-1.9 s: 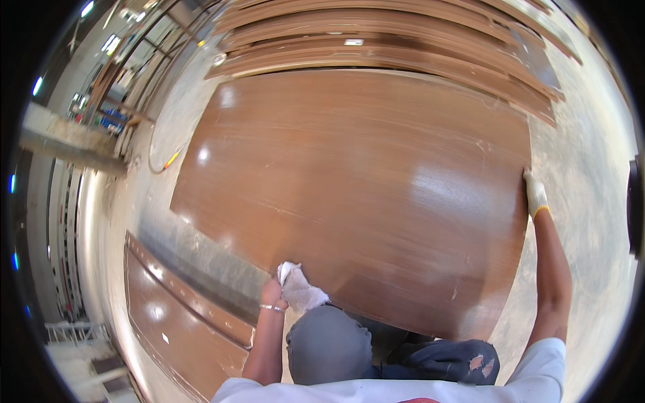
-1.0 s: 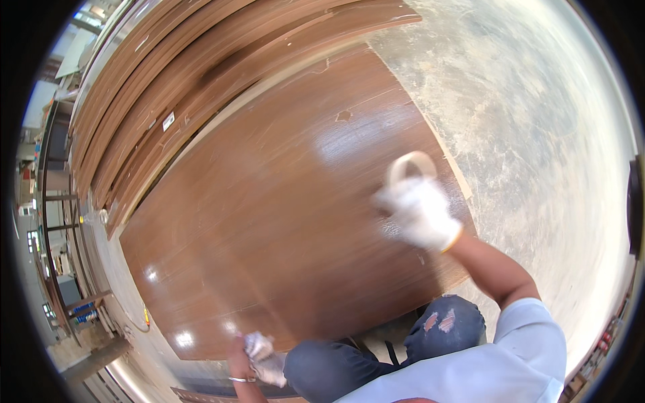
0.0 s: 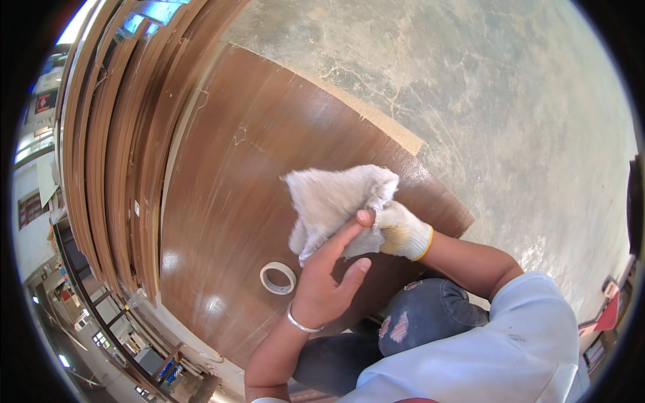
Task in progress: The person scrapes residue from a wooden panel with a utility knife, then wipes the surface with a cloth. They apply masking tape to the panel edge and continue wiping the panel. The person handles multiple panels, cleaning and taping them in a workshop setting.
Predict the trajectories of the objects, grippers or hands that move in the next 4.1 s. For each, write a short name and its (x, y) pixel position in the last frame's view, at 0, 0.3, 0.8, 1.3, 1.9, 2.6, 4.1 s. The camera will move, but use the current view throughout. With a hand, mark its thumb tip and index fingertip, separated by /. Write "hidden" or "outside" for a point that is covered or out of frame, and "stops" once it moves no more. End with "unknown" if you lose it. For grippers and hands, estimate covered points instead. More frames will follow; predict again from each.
white cloth rag: (336, 205) (455, 149) (273, 72) (342, 112) (289, 79) (308, 137) (307, 137)
left hand: (367, 261)/(367, 226) (268, 209)/(262, 192) (248, 203)/(222, 193) unknown
right hand: (360, 216)/(341, 202) (444, 196)/(438, 166) (283, 93)/(276, 66) (350, 135)/(345, 109) (299, 94)/(289, 70) (330, 163)/(309, 139) (325, 166)/(304, 142)

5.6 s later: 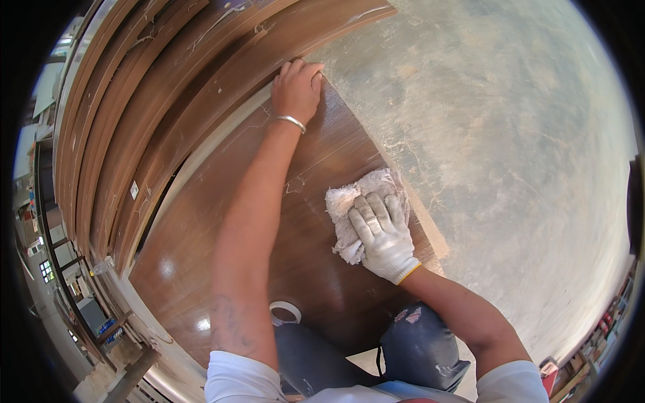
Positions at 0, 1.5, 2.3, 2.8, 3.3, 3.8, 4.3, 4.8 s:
left hand: (318, 76)/(321, 70) (315, 69)/(313, 71) (314, 67)/(313, 68) (306, 76)/(311, 69) (299, 81)/(317, 69) stops

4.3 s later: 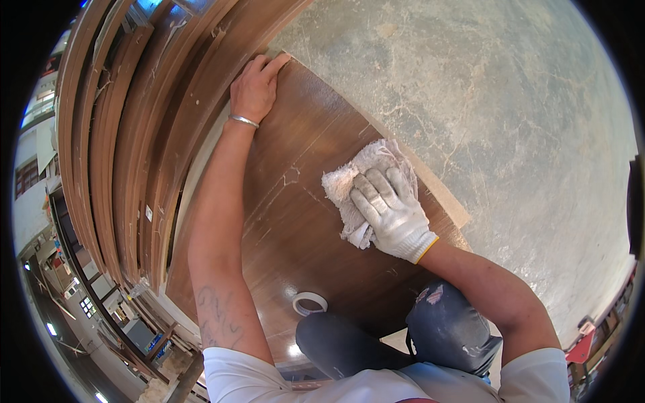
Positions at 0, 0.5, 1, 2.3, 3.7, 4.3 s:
white cloth rag: (361, 184) (362, 185) (364, 186) (374, 191) (360, 182) (361, 183)
left hand: (273, 72)/(288, 55) (277, 73)/(284, 47) (283, 71)/(292, 47) (293, 69)/(290, 49) (302, 69)/(292, 52) (284, 51)/(286, 49)

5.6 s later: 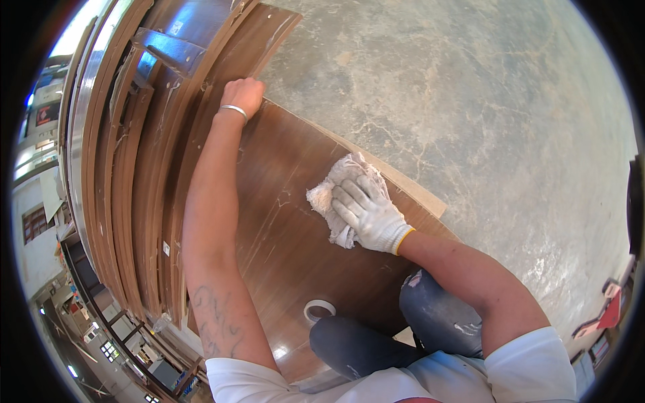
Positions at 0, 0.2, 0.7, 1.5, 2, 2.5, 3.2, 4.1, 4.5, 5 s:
white cloth rag: (342, 193) (341, 194) (341, 193) (333, 182) (486, 271) (373, 180) (260, 103) (261, 102) (258, 102) (276, 106)
left hand: (254, 92)/(254, 94) (260, 91)/(259, 95) (277, 99)/(275, 97) (268, 215)/(253, 200) (272, 215)/(256, 199) (285, 229)/(268, 209) (291, 234)/(272, 211) unknown
right hand: (354, 223)/(339, 200) (353, 223)/(339, 200) (351, 221)/(337, 198) (334, 212)/(326, 186) (483, 285)/(486, 273) (374, 208)/(371, 182) (268, 118)/(265, 101) (275, 116)/(271, 101) (268, 112)/(267, 102) (294, 125)/(290, 113)

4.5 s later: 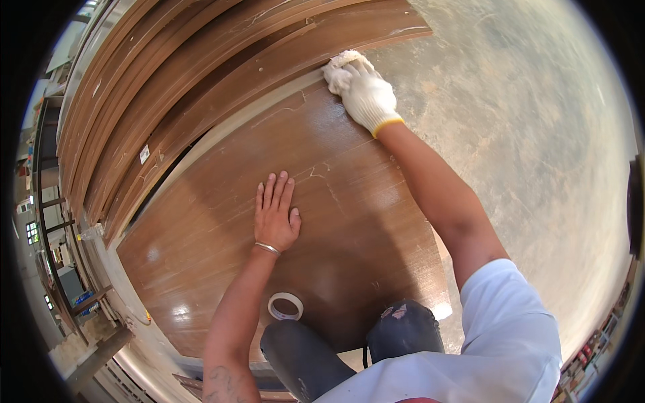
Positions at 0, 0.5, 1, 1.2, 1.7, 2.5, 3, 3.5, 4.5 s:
white cloth rag: (343, 70) (356, 85) (381, 118) (337, 73) (344, 159) (136, 218) (122, 236) (117, 250) (117, 254)
left hand: (292, 210)/(289, 178) (294, 209)/(289, 177) (295, 206)/(292, 175) (306, 199)/(299, 170) (276, 210)/(263, 188) (197, 307)/(185, 305) (201, 308)/(188, 305) (204, 311)/(193, 307) (210, 314)/(197, 308)
right hand: (347, 84)/(350, 75) (363, 111)/(362, 99) (380, 142)/(386, 113) (325, 90)/(327, 89) (332, 160)/(338, 152) (142, 227)/(133, 214) (124, 239)/(124, 235) (120, 255)/(123, 257) (125, 261)/(126, 264)

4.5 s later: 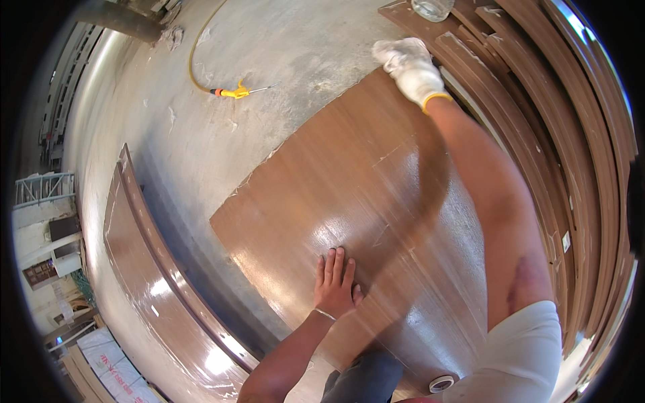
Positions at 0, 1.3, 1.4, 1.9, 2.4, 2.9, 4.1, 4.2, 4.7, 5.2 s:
white cloth rag: (397, 52) (215, 223) (227, 269) (211, 217) (258, 271) (229, 219) (324, 355) (342, 376) (326, 362) outside
left hand: (357, 288)/(350, 260) (359, 271)/(353, 248) (369, 272)/(363, 248) (374, 264)/(371, 244) (378, 277)/(373, 251) (375, 274)/(371, 249) (345, 394)/(358, 387) (313, 372)/(325, 367) (365, 350)/(375, 344) (423, 365)/(430, 359)
right hand: (379, 67)/(372, 69) (211, 227)/(203, 221) (225, 263)/(218, 260) (213, 228)/(216, 233) (269, 264)/(254, 256) (236, 217)/(236, 212) (338, 368)/(324, 365) (352, 386)/(342, 381) (331, 365)/(321, 359) outside

